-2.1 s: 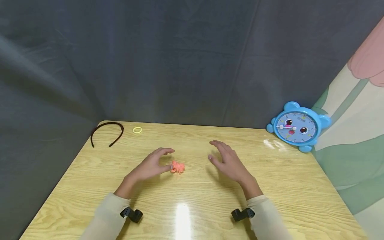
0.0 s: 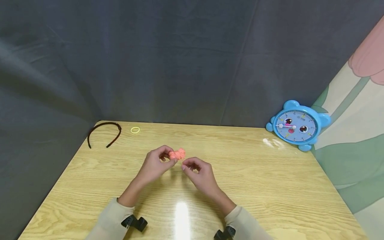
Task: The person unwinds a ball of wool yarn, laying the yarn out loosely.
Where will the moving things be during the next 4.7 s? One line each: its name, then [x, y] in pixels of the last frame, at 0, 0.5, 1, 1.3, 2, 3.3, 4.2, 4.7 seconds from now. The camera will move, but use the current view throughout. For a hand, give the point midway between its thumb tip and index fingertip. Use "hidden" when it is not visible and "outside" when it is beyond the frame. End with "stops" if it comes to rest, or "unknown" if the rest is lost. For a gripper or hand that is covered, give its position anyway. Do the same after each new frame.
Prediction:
coral pink ball of yarn: [178, 155] [177, 155] [177, 155] [178, 157] [172, 155] [166, 156] [159, 152] [156, 151]
left hand: [180, 158] [179, 158] [179, 159] [180, 159] [174, 157] [168, 157] [161, 154] [157, 153]
right hand: [186, 166] [187, 167] [191, 163] [204, 153] [227, 153] [281, 144] [322, 138] [346, 140]

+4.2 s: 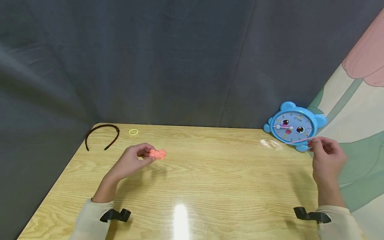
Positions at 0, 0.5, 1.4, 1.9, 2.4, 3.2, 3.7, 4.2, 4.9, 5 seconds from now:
right hand: [318, 138] [341, 140] [317, 170] [316, 171] [280, 151] [180, 163] [165, 166] [189, 152] [223, 138] [228, 136]

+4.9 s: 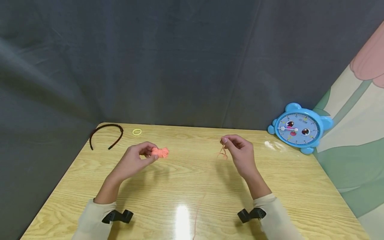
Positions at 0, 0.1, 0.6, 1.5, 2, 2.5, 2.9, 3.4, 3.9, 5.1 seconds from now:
coral pink ball of yarn: [160, 153] [160, 153] [160, 152] [159, 152] [158, 152] [157, 151] [155, 150] [148, 146] [151, 148] [156, 152]
left hand: [162, 154] [162, 154] [162, 155] [161, 154] [160, 154] [159, 154] [157, 152] [151, 149] [153, 151] [159, 153]
right hand: [227, 139] [232, 137] [255, 132] [293, 127] [310, 125] [335, 123] [358, 123] [382, 123] [314, 154] [257, 150]

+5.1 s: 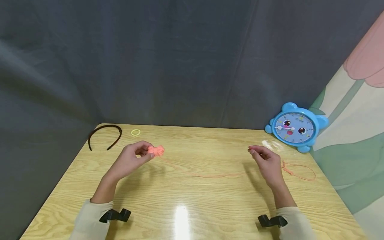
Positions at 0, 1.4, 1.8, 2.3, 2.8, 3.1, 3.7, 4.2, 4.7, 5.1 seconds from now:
coral pink ball of yarn: [156, 151] [163, 154] [166, 153] [163, 153] [160, 150] [158, 149] [156, 148] stops
left hand: [158, 153] [165, 155] [168, 154] [166, 154] [162, 151] [160, 150] stops
right hand: [255, 149] [180, 162] [178, 166] [191, 156] [207, 147] [217, 142] [235, 135] [254, 131] [267, 128] [280, 127]

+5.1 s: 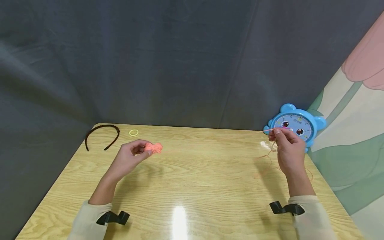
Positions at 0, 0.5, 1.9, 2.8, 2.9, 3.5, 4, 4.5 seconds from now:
coral pink ball of yarn: [154, 148] [153, 147] [149, 145] [152, 146] [153, 146] [157, 146] [161, 149] [162, 150]
left hand: [156, 149] [155, 149] [152, 147] [155, 148] [155, 149] [160, 148] [165, 149] [167, 149]
right hand: [279, 129] [296, 127] [321, 140] [292, 152] [285, 148] [208, 149] [176, 161] [180, 162]

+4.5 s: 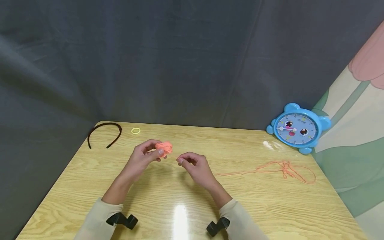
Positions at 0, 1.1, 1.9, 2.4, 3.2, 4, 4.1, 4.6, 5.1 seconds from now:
coral pink ball of yarn: [164, 148] [162, 152] [157, 148] [156, 147] [153, 147] [152, 146] [152, 146] [150, 145] [147, 144]
left hand: [169, 148] [170, 148] [166, 146] [164, 145] [162, 143] [161, 142] [160, 142] [159, 141] [157, 140]
right hand: [182, 160] [194, 158] [220, 150] [237, 146] [266, 142] [303, 138] [306, 138] [319, 141] [334, 148]

